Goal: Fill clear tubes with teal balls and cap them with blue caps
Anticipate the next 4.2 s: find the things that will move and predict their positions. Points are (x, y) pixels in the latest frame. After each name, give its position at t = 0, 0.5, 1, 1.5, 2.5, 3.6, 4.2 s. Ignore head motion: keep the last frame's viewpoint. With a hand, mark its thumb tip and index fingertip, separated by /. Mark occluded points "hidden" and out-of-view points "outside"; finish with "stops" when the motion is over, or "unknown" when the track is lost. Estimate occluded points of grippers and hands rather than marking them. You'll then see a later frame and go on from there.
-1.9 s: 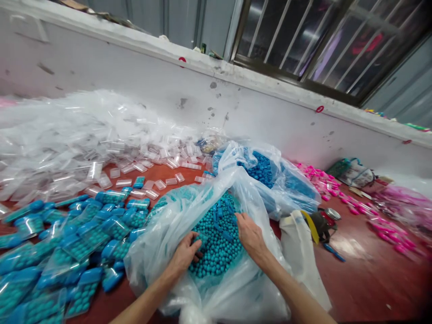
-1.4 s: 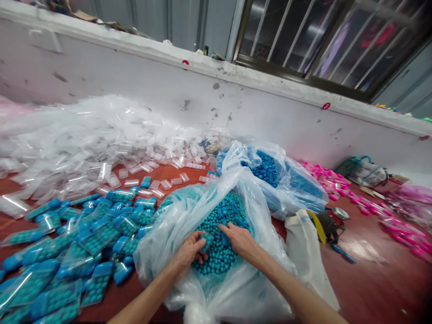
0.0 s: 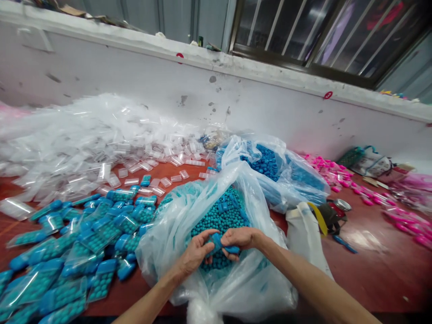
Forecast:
blue cap: (216, 241) (209, 234) (207, 232) (207, 234) hidden hidden hidden
clear tube of teal balls: hidden hidden hidden hidden hidden (212, 225) (204, 234)
left hand: (217, 245)/(219, 233) (211, 234)/(209, 229) (213, 235)/(211, 223) (212, 236)/(213, 233) (188, 230)/(192, 222) (218, 223)/(215, 227) (215, 227)/(213, 231)
right hand: (220, 244)/(228, 258) (213, 229)/(219, 235) (205, 261)/(208, 226) (202, 262)/(205, 229) (196, 215)/(192, 212) (216, 218)/(214, 217) (240, 222)/(237, 225)

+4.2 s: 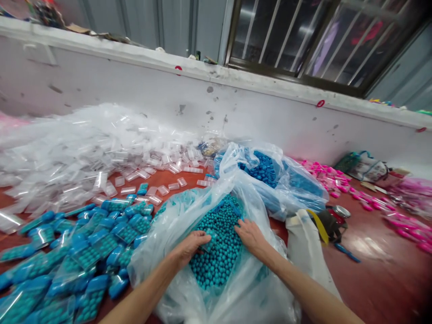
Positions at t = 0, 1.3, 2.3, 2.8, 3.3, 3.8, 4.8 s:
clear tube of teal balls: (202, 245) (206, 247) (205, 250) (207, 255) (209, 258) (209, 254) (208, 261)
blue cap: hidden (212, 236) (208, 242) (210, 248) (208, 245) (209, 242) (207, 249)
left hand: (213, 237)/(211, 242) (212, 240)/(213, 232) (211, 241)/(210, 235) (215, 250)/(213, 238) (214, 247)/(214, 234) (211, 251)/(209, 230) (210, 256)/(212, 243)
right hand: (239, 231)/(236, 234) (219, 238)/(213, 232) (220, 247)/(209, 246) (218, 245)/(212, 229) (200, 273)/(206, 234) (205, 272)/(211, 234) (204, 270)/(205, 242)

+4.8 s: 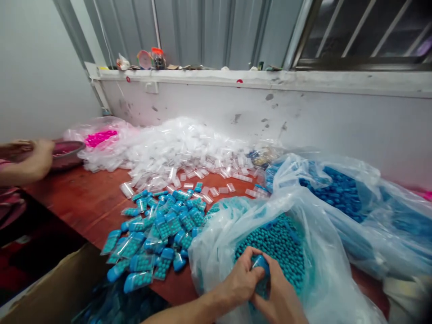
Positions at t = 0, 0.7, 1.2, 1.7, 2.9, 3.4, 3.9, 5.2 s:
clear plastic bag of teal balls: (273, 259) (273, 259) (273, 259) (282, 264) (272, 241) (270, 245) (267, 248) (267, 248)
clear tube of teal balls: (261, 277) (201, 225) hidden hidden hidden hidden hidden hidden
blue cap: (260, 264) (205, 219) hidden hidden hidden hidden hidden hidden
left hand: (265, 273)/(266, 260) (209, 229)/(206, 214) (218, 251)/(200, 222) unknown
right hand: (255, 286)/(257, 256) (291, 273)/(285, 252) outside (339, 283)/(335, 271) (310, 260)/(296, 253) unknown

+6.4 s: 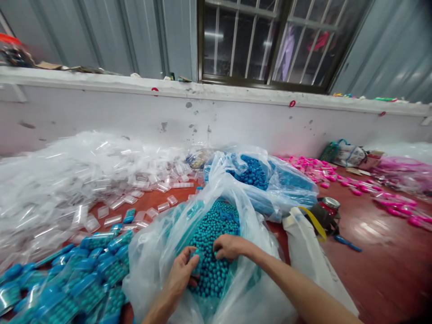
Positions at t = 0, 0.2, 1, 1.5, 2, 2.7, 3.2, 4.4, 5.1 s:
clear tube of teal balls: (196, 262) (193, 261) (191, 266) (191, 264) (193, 268) (193, 269) (193, 269) (195, 275) (181, 273)
blue cap: hidden hidden hidden (199, 254) (197, 256) (195, 258) (195, 257) (194, 260) (181, 262)
left hand: (202, 251)/(196, 250) (199, 251)/(196, 250) (197, 256)/(196, 256) (197, 258)/(197, 257) (197, 260)/(199, 256) (199, 258)/(199, 250) (197, 256)/(198, 250) (198, 263)/(199, 248) (177, 266)/(181, 255)
right hand: (217, 251)/(216, 249) (219, 216)/(219, 214) (213, 245)/(214, 248) (206, 257)/(202, 251) (202, 255)/(196, 255) (202, 259)/(203, 271) (202, 258)/(201, 270) (192, 307)/(193, 254) (192, 307)/(189, 256)

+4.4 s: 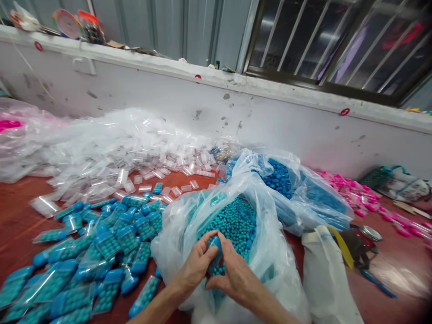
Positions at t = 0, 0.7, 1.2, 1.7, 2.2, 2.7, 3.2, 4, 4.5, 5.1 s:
clear plastic bag of teal balls: (228, 249) (228, 249) (228, 249) (238, 239) (243, 244) (229, 241) (215, 210) stops
clear tube of teal balls: (215, 255) (204, 249) hidden hidden hidden hidden hidden hidden hidden hidden
blue cap: (215, 242) (206, 240) hidden hidden hidden hidden hidden hidden hidden hidden
pile of filled blue-capped tubes: (101, 250) (101, 250) (101, 250) (101, 250) (101, 250) (101, 250) (78, 263) (75, 264) (77, 256) (85, 244)
left hand: (221, 246)/(220, 234) (203, 242)/(205, 234) (180, 220)/(171, 201) unknown
right hand: (209, 280)/(214, 237) (208, 281)/(211, 237) (218, 289)/(214, 253) (204, 295)/(204, 256) (206, 284)/(207, 253) (208, 287)/(203, 258) (141, 305)/(139, 284) (127, 304)/(133, 270) outside (107, 227)/(116, 215)

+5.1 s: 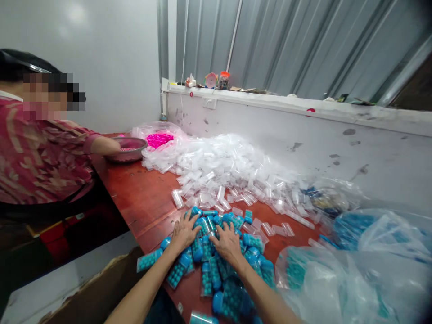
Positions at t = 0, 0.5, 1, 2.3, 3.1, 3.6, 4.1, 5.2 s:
pile of filled blue-capped tubes: (213, 257) (227, 277) (222, 282) (241, 312) (253, 275) (253, 275) (253, 275) (265, 289)
filled tube with blue cap: hidden hidden hidden (226, 222) (226, 220) (200, 243) hidden hidden
filled tube with blue cap: hidden hidden (187, 304) (187, 304) (187, 304) (190, 294) hidden hidden
short filled tube with blue cap: (248, 216) (248, 216) (248, 216) (248, 216) (248, 216) (248, 216) (248, 216) (240, 210)
left hand: (198, 226)/(198, 216) (168, 281)/(176, 269) (213, 225)/(213, 214) outside unknown
right hand: (211, 239)/(215, 228) (178, 286)/(183, 264) (223, 223)/(229, 214) (218, 233)/(222, 221) (203, 235)/(203, 224) (194, 259)/(193, 244) (215, 241)/(212, 238) (240, 218)/(236, 210)

